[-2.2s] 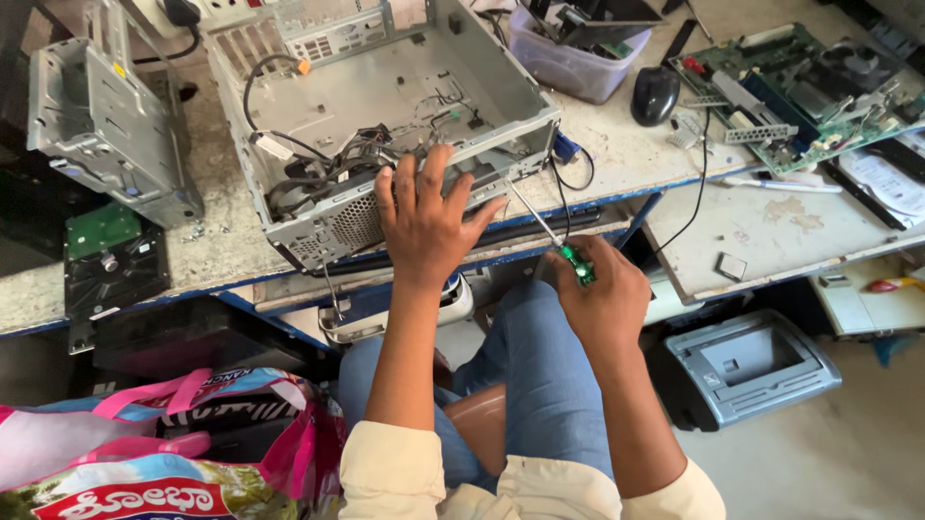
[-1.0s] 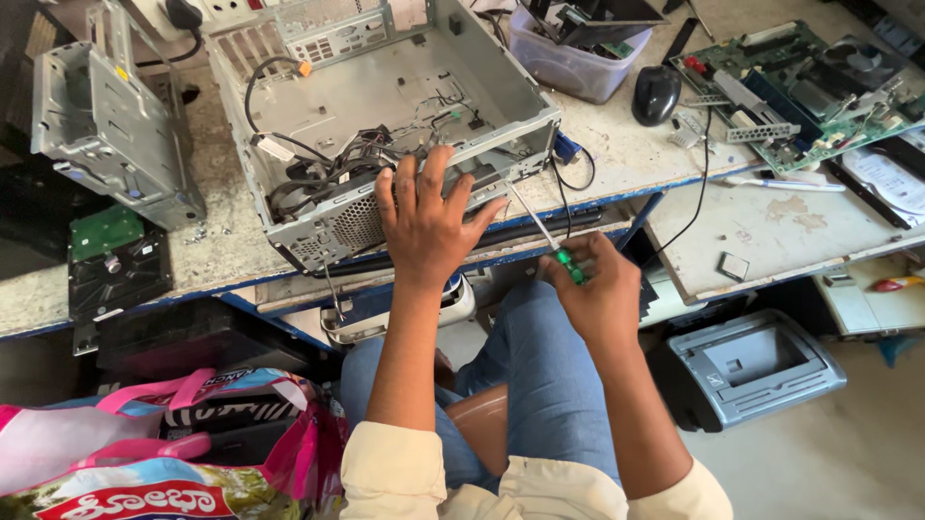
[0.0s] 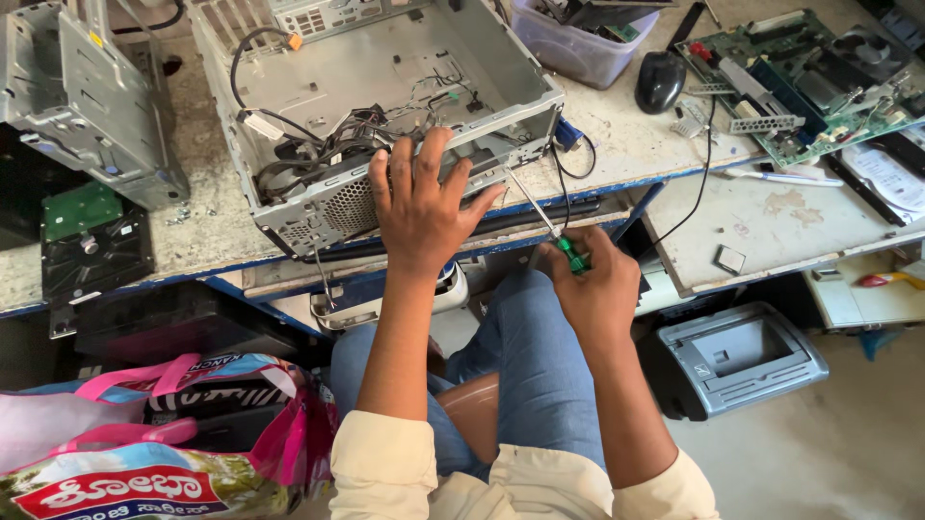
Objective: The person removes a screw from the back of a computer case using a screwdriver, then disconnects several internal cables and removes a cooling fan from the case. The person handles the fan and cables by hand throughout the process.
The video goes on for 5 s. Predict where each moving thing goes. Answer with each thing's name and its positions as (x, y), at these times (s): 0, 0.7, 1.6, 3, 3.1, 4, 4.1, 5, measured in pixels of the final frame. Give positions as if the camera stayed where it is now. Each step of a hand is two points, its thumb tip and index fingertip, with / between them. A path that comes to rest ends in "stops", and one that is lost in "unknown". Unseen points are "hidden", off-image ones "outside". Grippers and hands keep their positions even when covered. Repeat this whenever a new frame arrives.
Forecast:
green-handled screwdriver: (561, 241) (583, 230) (639, 129) stops
left hand: (498, 186)/(461, 168) (493, 186)/(457, 168) (492, 189)/(456, 169) (306, 272)/(306, 278) (313, 264)/(316, 277) (308, 338)/(289, 320) (307, 331)/(271, 309) (308, 213)/(287, 184)
right hand: (546, 245)/(570, 237) (572, 239)/(584, 233) (583, 145)/(577, 115) (518, 78)/(495, 57) (520, 79)/(498, 58) (532, 78)/(508, 56) (541, 75)/(506, 55) (523, 86)/(515, 47)

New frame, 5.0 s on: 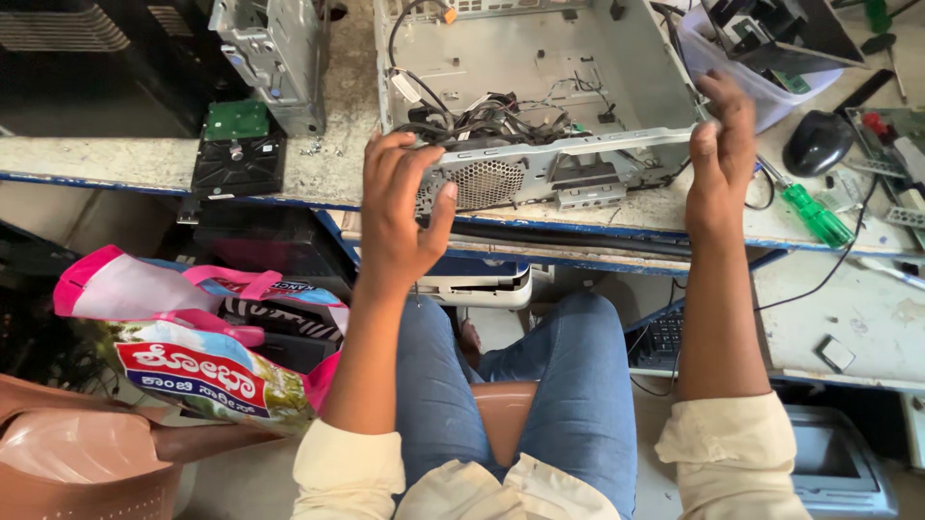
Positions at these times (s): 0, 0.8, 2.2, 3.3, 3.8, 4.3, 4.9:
open grey metal computer case: (538, 90) (523, 59) (526, 82) (530, 55) (513, 56) (508, 63) (515, 54)
left hand: (449, 188)/(440, 155) (451, 177)/(433, 176) (440, 174)/(430, 185) (444, 156)/(457, 141) (449, 160)/(466, 140) (448, 161)/(464, 141) (445, 163)/(464, 150)
right hand: (701, 122)/(699, 79) (462, 146)/(458, 143) (461, 144)/(473, 135) (482, 172)/(499, 165) (466, 169)/(459, 166) (458, 176)/(462, 174) (462, 177)/(466, 178)

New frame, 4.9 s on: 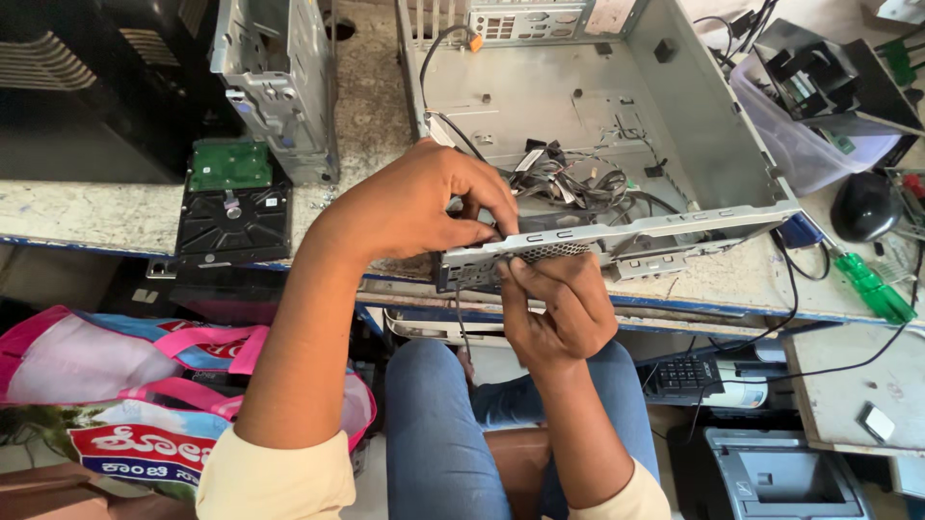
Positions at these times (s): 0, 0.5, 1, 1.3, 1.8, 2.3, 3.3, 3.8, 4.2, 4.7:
open grey metal computer case: (585, 133) (585, 132) (572, 130) (577, 132) (580, 133) (584, 141) (571, 101) (577, 113) stops
left hand: (488, 243)/(511, 230) (478, 234)/(505, 223) (482, 230)/(502, 225) (483, 225)/(503, 221) (478, 224)/(509, 218) (492, 217)/(502, 191) (516, 251)/(504, 279) (511, 263)/(503, 283) (510, 258)/(504, 282) (509, 253)/(505, 276)
right hand: (506, 259)/(517, 269) (508, 250)/(517, 253) (514, 258)/(514, 263) (515, 261)/(516, 265) (516, 256)/(520, 266) (536, 250)/(525, 231) (523, 232)/(495, 242) (517, 245)/(489, 248) (509, 242)/(486, 247) (507, 229)/(485, 234)

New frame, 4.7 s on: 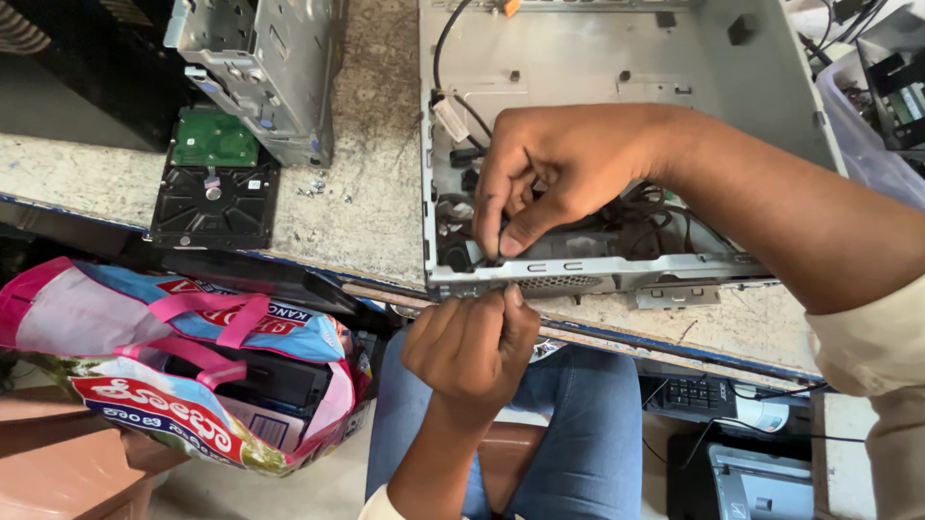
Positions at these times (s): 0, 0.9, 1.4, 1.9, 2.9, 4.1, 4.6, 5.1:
open grey metal computer case: (622, 127) (625, 127) (638, 126) (643, 127) (650, 130) (661, 139) stops
left hand: (510, 284)/(503, 308) (513, 281)/(502, 309) (509, 263)/(494, 284) (507, 259)/(494, 273) (507, 257)/(490, 260) (507, 273)/(498, 266) (504, 273)/(495, 271) (501, 268)/(496, 267)
right hand: (512, 255)/(487, 255) (512, 246)/(485, 246) (507, 225)/(480, 221) (511, 227)/(486, 226) stops

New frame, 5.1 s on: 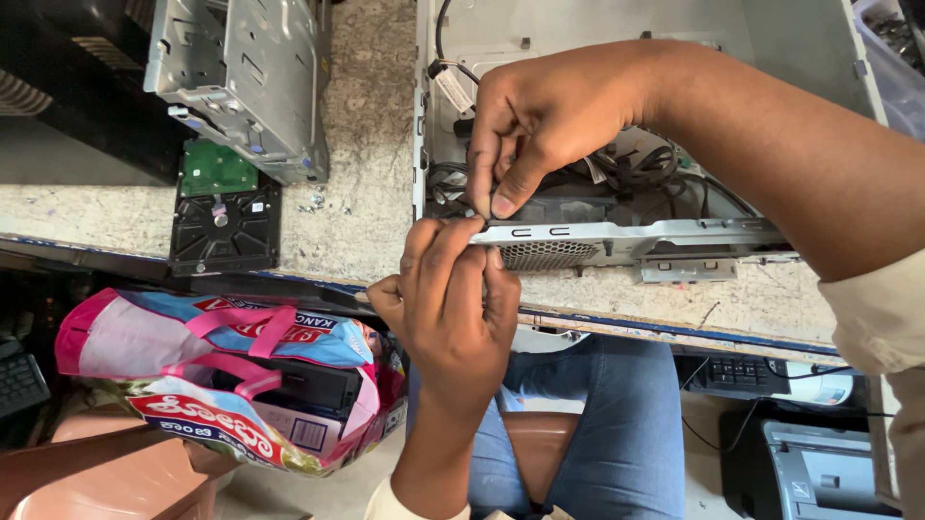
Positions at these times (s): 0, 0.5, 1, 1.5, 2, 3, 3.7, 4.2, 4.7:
open grey metal computer case: (639, 101) (637, 100) (636, 90) (629, 73) (641, 78) (627, 76) (628, 121) (652, 136) (555, 160)
left hand: (494, 255)/(487, 255) (497, 259)/(488, 261) (498, 259)/(482, 251) (510, 256)/(486, 266) (496, 253)/(483, 251) (487, 260)/(479, 265) (494, 290)/(474, 267) (540, 292)/(507, 266) (631, 413)/(620, 379)
right hand: (504, 216)/(479, 215) (504, 215)/(478, 213) (511, 233)/(473, 226) (508, 228)/(485, 230) (511, 233)/(488, 230) (503, 242)/(477, 247) (535, 117)/(584, 90) (674, 265)/(700, 237) (789, 216)/(765, 244)

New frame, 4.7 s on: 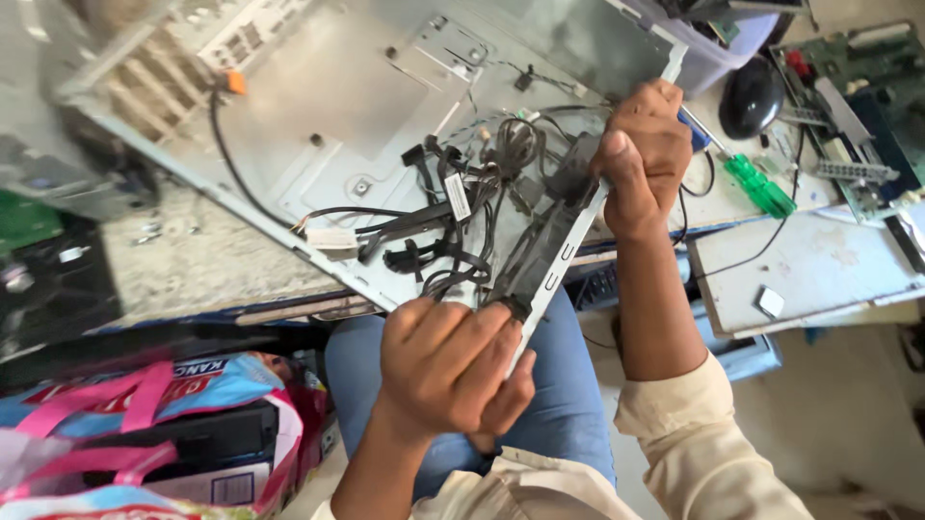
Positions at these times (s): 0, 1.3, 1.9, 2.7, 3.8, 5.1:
open grey metal computer case: (397, 130) (383, 120) (384, 128) (382, 117) (367, 114) (383, 123)
left hand: (525, 352)/(508, 324) (495, 280)/(520, 255) (534, 276)/(524, 290) (546, 274)/(533, 274) (548, 253)/(543, 255) (545, 272)/(532, 263)
right hand: (609, 143)/(600, 172) (611, 84)/(633, 124) (634, 84)/(647, 130) (627, 82)/(644, 126) (587, 293)/(603, 264) (610, 287)/(609, 276)

